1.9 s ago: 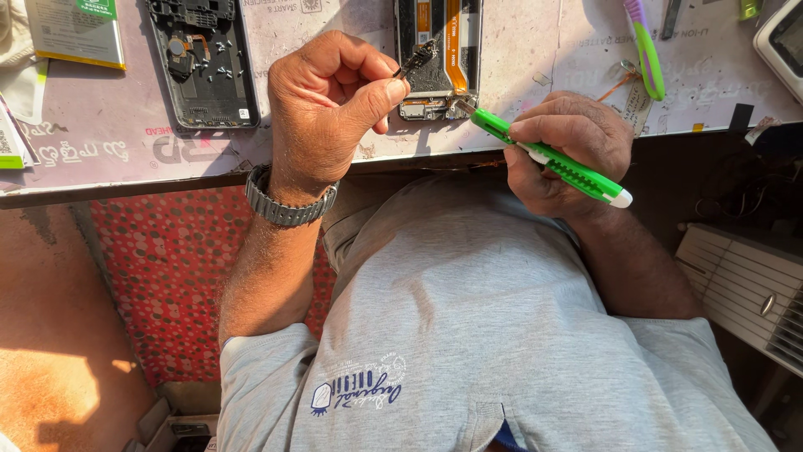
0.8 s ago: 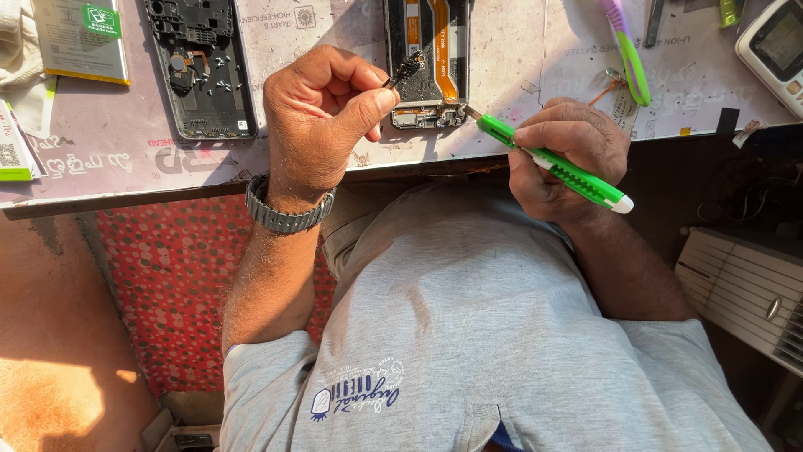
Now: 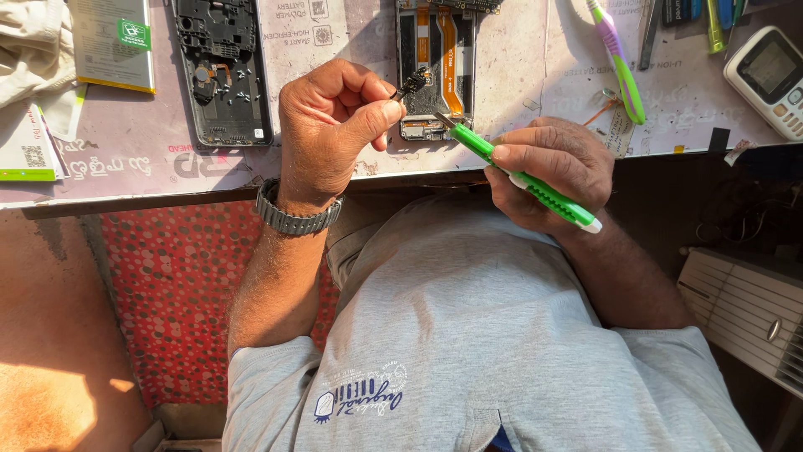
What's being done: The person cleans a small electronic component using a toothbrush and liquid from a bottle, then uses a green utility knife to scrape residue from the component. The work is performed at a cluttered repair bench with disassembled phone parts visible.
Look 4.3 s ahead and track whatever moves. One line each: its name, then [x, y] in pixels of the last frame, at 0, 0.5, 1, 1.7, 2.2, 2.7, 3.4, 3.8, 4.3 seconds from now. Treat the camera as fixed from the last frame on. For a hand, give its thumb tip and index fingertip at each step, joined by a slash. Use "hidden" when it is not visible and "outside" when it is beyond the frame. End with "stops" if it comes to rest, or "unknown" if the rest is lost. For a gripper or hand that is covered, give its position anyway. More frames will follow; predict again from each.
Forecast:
green utility knife: [522, 176] [494, 152] [503, 155] [536, 175] [533, 173] [536, 175] [537, 176] [536, 177] [516, 162]
left hand: [393, 105]/[382, 99] [387, 97]/[378, 96] [393, 97]/[383, 96] [395, 97]/[385, 101] [409, 102]/[403, 103] [414, 102]/[404, 111] stops
right hand: [485, 161]/[499, 150] [461, 142]/[477, 129] [466, 144]/[483, 131] [500, 158]/[514, 152] [499, 154]/[511, 150] [499, 156]/[514, 152] [502, 156]/[516, 151] [500, 157]/[514, 152] [483, 156]/[501, 138]

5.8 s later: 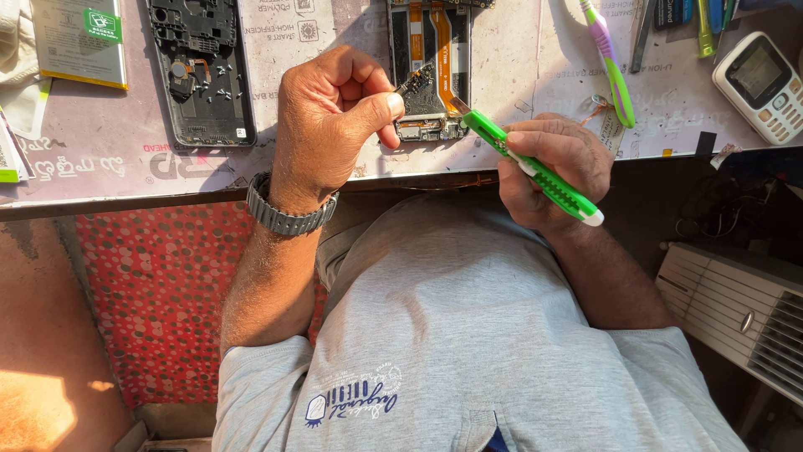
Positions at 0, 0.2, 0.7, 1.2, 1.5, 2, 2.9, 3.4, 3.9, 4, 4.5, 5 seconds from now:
green utility knife: [529, 164] [521, 158] [535, 160] [542, 164] [562, 168] [586, 118] [528, 65] stops
small black circuit board: [413, 82] [413, 80] [415, 92] [421, 99] [423, 101] [435, 111] [446, 113] [445, 114] [443, 116] [442, 116] [444, 114] [435, 113]
left hand: [396, 97]/[387, 99] [397, 97]/[388, 99] [399, 107]/[392, 105] [404, 113]/[401, 109] [409, 110]/[405, 109] [421, 120]/[415, 119] [413, 135]/[421, 130] [422, 137]/[429, 124] [420, 135]/[425, 121] [420, 135]/[427, 119] [421, 131]/[427, 118] [421, 133]/[413, 86]
right hand: [505, 148]/[517, 133] [492, 147]/[510, 131] [504, 158]/[524, 134] [508, 159]/[524, 139] [526, 149]/[538, 140] [552, 101]/[563, 97] [468, 144]/[483, 111] [467, 125]/[475, 120] [470, 125]/[478, 121] [469, 125]/[478, 121] [469, 126]/[479, 121] [501, 80]/[501, 67]

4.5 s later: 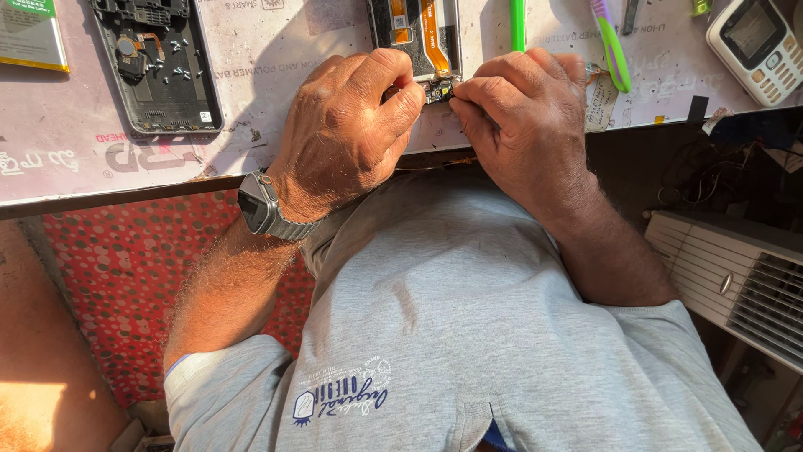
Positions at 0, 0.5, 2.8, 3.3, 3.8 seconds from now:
small black circuit board: [429, 93] [419, 92] [419, 92] [419, 92] [413, 101]
open phone chassis with orange flex cables: [415, 30] [415, 30] [415, 30] [415, 30] [382, 36]
left hand: [404, 112]/[411, 98] [405, 115]/[393, 62] [383, 100]/[375, 75] [386, 93]/outside [399, 94]/[397, 38]
right hand: [456, 105]/[466, 99] [488, 52]/[488, 38] unknown

